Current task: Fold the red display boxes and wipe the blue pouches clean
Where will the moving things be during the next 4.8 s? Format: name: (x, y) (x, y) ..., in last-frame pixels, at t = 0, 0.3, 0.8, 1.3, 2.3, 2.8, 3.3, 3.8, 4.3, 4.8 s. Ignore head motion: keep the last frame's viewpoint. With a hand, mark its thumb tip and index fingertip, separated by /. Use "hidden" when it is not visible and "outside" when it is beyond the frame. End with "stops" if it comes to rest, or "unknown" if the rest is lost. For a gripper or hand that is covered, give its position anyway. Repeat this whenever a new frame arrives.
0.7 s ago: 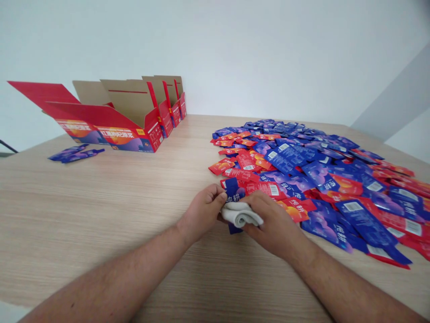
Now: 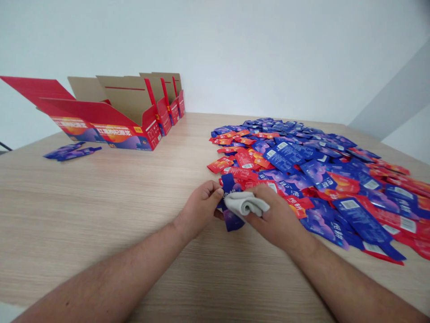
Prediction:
rolled white cloth: (246, 205) (242, 209) (249, 201) (252, 197) (232, 228) (245, 205) (234, 228) (245, 204) (240, 212) (245, 208)
blue pouch: (230, 203) (231, 198) (235, 226) (235, 226) (229, 201) (226, 200) (225, 196) (222, 185) (229, 195) (234, 217)
left hand: (226, 189)/(223, 197) (227, 190)/(223, 196) (234, 203)/(231, 208) (235, 205)/(231, 211) (224, 190)/(222, 194) (221, 186)/(219, 191) (217, 184)/(216, 187) (213, 180)/(212, 182) (223, 190)/(220, 192) (231, 199)/(228, 203)
right hand: (243, 211)/(239, 202) (242, 214)/(237, 205) (243, 201)/(246, 195) (244, 200)/(243, 194) (242, 223)/(234, 214) (242, 216)/(236, 207) (240, 226)/(233, 217) (242, 215)/(238, 207) (239, 215)/(238, 206) (240, 208)/(244, 200)

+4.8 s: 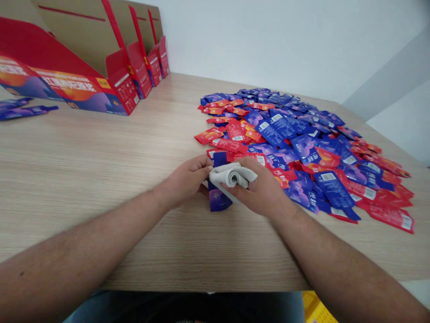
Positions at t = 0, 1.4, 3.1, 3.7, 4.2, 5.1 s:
rolled white cloth: (232, 178) (235, 171) (230, 177) (230, 175) (214, 202) (234, 170)
blue pouch: (219, 187) (210, 175) (216, 192) (218, 186) (219, 187) (221, 190)
left hand: (218, 169)/(214, 172) (208, 158)/(209, 159) (223, 171)/(219, 173) (215, 168)/(212, 169) unknown
right hand: (226, 178)/(231, 170) (222, 184)/(223, 174) (222, 181)/(224, 174) (220, 190)/(223, 182) (218, 204)/(217, 195) (229, 173)/(230, 165)

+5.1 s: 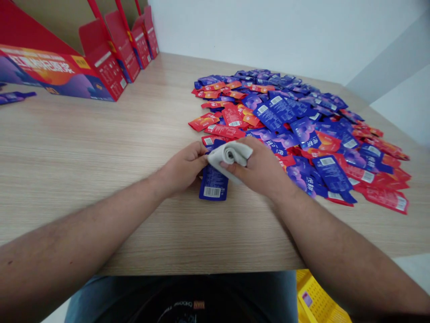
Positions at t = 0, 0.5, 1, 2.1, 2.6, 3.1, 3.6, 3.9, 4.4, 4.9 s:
rolled white cloth: (229, 156) (244, 139) (231, 159) (232, 151) (238, 149) (219, 169) (219, 170) (225, 161) (224, 162) (213, 184)
blue pouch: (215, 177) (214, 177) (74, 102) (24, 106) stops
blue pouch: hidden hidden (198, 157) (202, 156) (195, 149) (203, 181) (202, 184) (205, 175) (209, 172) (207, 166)
left hand: (214, 158)/(210, 159) (211, 159)/(209, 163) (51, 98)/(60, 98) (191, 169)/(180, 156) (186, 141)/(183, 146) (211, 154)/(207, 164) (209, 159)/(206, 165) (209, 154)/(207, 158) (207, 156)/(205, 158) (207, 158)/(204, 158)
right hand: (223, 159)/(225, 151) (235, 145)/(236, 140) (224, 161)/(227, 155) (226, 154)/(229, 147) (229, 154)/(231, 147) (215, 174)/(213, 164) (216, 181)/(210, 172) (218, 169)/(218, 160) (217, 173)/(217, 165) (216, 186)/(212, 177)

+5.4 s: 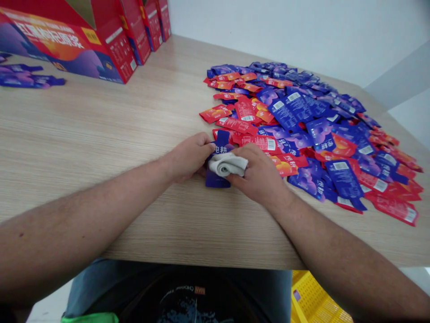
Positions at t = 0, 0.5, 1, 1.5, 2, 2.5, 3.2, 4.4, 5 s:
rolled white cloth: (227, 165) (222, 182) (233, 162) (249, 144) (246, 146) (227, 170) (222, 180) (244, 150) (259, 141)
blue pouch: (219, 161) (219, 158) (218, 164) (221, 172) (218, 176) (219, 170) (221, 161) (221, 172) (225, 160)
left hand: (216, 148)/(215, 149) (216, 148)/(216, 147) (218, 149)/(216, 148) (224, 158)/(222, 159) (223, 159)/(220, 162) (222, 153)/(218, 154) (220, 152)/(216, 152) (223, 154)/(219, 156) (225, 147)/(223, 146)
right hand: (222, 178)/(220, 168) (226, 180)/(221, 171) (226, 172)/(226, 164) (235, 153)/(236, 146) (235, 153)/(237, 147) (229, 175)/(227, 166) (226, 182)/(222, 172) (231, 163)/(234, 155) (242, 146)/(242, 140)

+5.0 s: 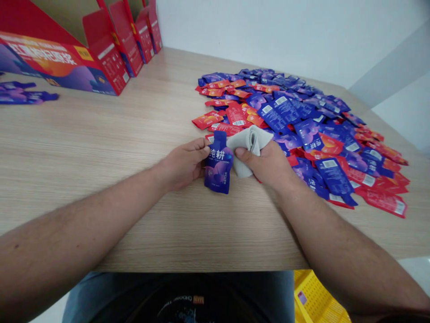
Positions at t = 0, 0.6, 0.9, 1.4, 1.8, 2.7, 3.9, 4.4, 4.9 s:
rolled white cloth: (249, 145) (243, 148) (243, 148) (232, 161) (222, 172) (220, 183) (236, 155) (237, 154) (230, 161)
blue pouch: (218, 165) (221, 158) (221, 160) (221, 169) (219, 166) (215, 162) (215, 186) (213, 187) (215, 175)
left hand: (217, 152)/(216, 151) (221, 153)/(223, 153) (221, 153)/(217, 158) (218, 154)/(213, 158) (219, 153)/(213, 155) (212, 151)/(211, 153) (221, 167)/(214, 171) (221, 168)/(216, 173) (219, 158)/(212, 161)
right hand: (233, 150)/(234, 144) (229, 151)/(231, 145) (229, 152)/(232, 146) (223, 168)/(227, 162) (220, 177)/(221, 169) (223, 184)/(218, 178) (226, 158)/(227, 149) (227, 158)/(228, 150) (221, 171)/(225, 162)

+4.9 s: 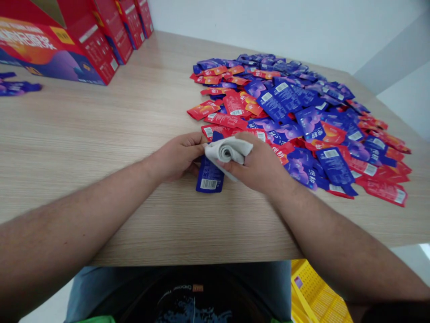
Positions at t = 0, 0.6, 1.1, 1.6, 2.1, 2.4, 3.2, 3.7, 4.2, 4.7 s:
rolled white cloth: (227, 153) (223, 158) (211, 182) (228, 155) (227, 160) (220, 167) (229, 152) (237, 143) (228, 154) (223, 159)
blue pouch: (211, 168) (213, 158) (213, 152) (209, 146) (207, 145) (209, 151) (212, 168) (196, 144) (90, 112) outside
left hand: (215, 149)/(208, 153) (209, 145)/(204, 146) (206, 142)/(203, 143) (200, 136)/(198, 136) (199, 134)/(195, 134) (204, 138)/(199, 140) (212, 148)/(206, 151) (193, 129)/(189, 135) unknown
right hand: (217, 163)/(221, 153) (213, 173)/(215, 164) (215, 179)/(213, 170) (217, 168)/(222, 158) (219, 167)/(221, 155) (216, 168)/(218, 157) (218, 162)/(220, 153) (231, 145)/(234, 140) (223, 157)/(227, 155) (219, 162)/(220, 158)

